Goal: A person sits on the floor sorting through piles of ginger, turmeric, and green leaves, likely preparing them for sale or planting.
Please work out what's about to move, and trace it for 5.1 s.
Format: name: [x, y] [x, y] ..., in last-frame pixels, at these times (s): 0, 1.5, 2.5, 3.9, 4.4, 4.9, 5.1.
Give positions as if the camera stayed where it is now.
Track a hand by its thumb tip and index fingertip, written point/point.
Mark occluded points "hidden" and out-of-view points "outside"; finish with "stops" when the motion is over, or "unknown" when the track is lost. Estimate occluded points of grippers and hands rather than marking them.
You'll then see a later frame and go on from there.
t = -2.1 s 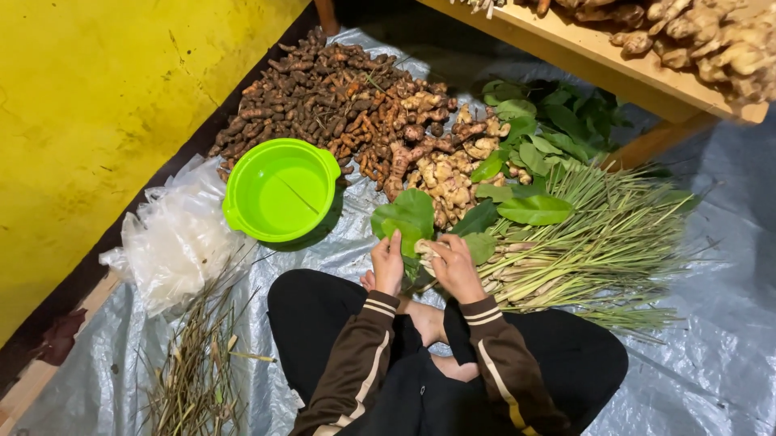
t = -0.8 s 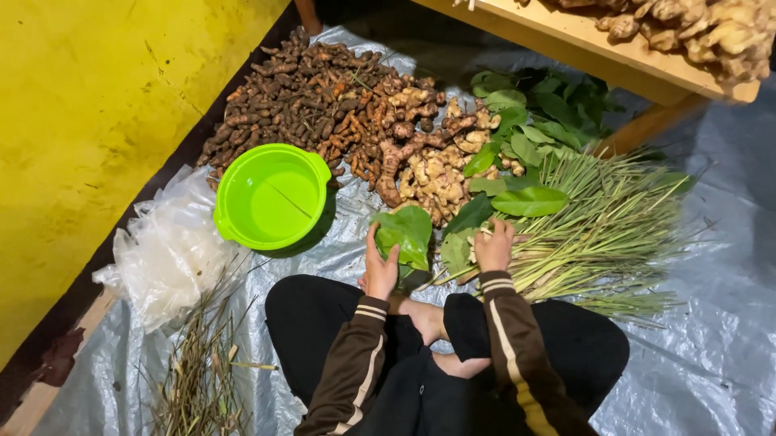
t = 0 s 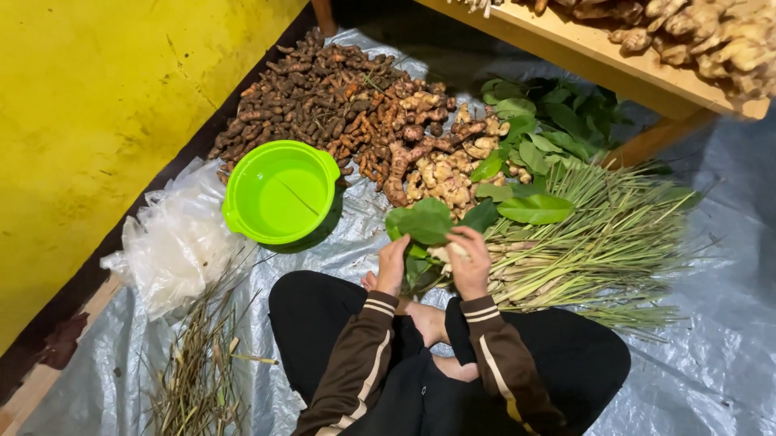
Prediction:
bunch of green leaves: [418, 228] [406, 224] [410, 225] [399, 215] [404, 226] [418, 225] [434, 222]
small cream cloth: [446, 253] [451, 232] [436, 245] [428, 249] [465, 245] [444, 240] [429, 264]
dark green leaf: [480, 217] [480, 217] [413, 223] [392, 217] [398, 228] hidden hidden
left hand: [406, 238]/[412, 236] [403, 238]/[403, 235] [415, 239]/[417, 236] [388, 226]/[395, 225] [395, 233]/[367, 210] [414, 237]/[421, 228] [414, 231]/[429, 228]
right hand: [448, 246]/[447, 235] [457, 236]/[455, 224] [448, 236]/[446, 236] [432, 263]/[431, 247] [464, 235]/[471, 225] [451, 240]/[446, 231] [427, 261]/[417, 249]

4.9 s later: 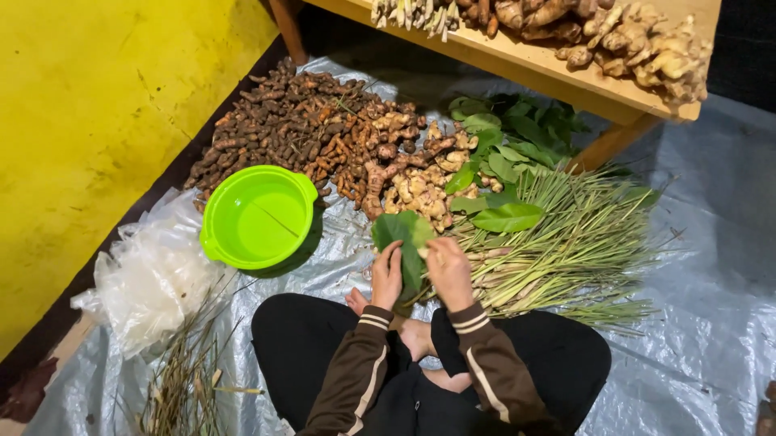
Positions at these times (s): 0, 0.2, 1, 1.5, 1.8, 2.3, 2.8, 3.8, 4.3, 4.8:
bunch of green leaves: [400, 240] [415, 236] [409, 250] [405, 239] [395, 236] [399, 240] [401, 243] [420, 225] stops
small cream cloth: [426, 253] [413, 278] [431, 262] [396, 259] [413, 242] [438, 280] [446, 262] [410, 255] [420, 254] [422, 257]
light green leaf: hidden hidden hidden [445, 267] [444, 263] [442, 258] [448, 231] [389, 246] [395, 251] [396, 245]
left hand: [396, 252]/[403, 243] [396, 246]/[411, 242] [403, 258]/[409, 245] [386, 251]/[395, 245] [390, 256]/[394, 237] [393, 254]/[373, 236] [394, 254]/[392, 246] [399, 246]/[391, 237] [392, 248]/[397, 251] [410, 244]/[405, 237]
right hand: [433, 253]/[427, 244] [411, 274]/[400, 264] [445, 245]/[434, 236] [395, 280]/[387, 267] [417, 256]/[410, 237] [438, 268]/[443, 266] [453, 242]/[450, 236] [406, 261]/[410, 243] [411, 257]/[418, 246] [417, 258]/[423, 247]

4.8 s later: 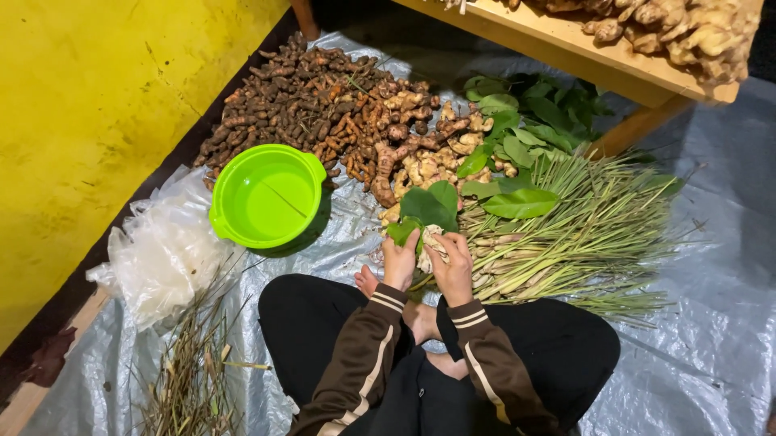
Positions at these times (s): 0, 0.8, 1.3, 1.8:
bunch of green leaves: [427, 211] [430, 211] [477, 184] [658, 21]
small cream cloth: [430, 245] [460, 256] hidden hidden
light green leaf: [404, 231] [417, 233] [460, 199] hidden
left hand: [418, 231]/[414, 223] [416, 226]/[407, 222] [466, 207]/[462, 220] [469, 195]/[469, 184]
right hand: [425, 246]/[432, 235] [490, 228]/[462, 216] [489, 211]/[509, 195] [650, 57]/[677, 43]

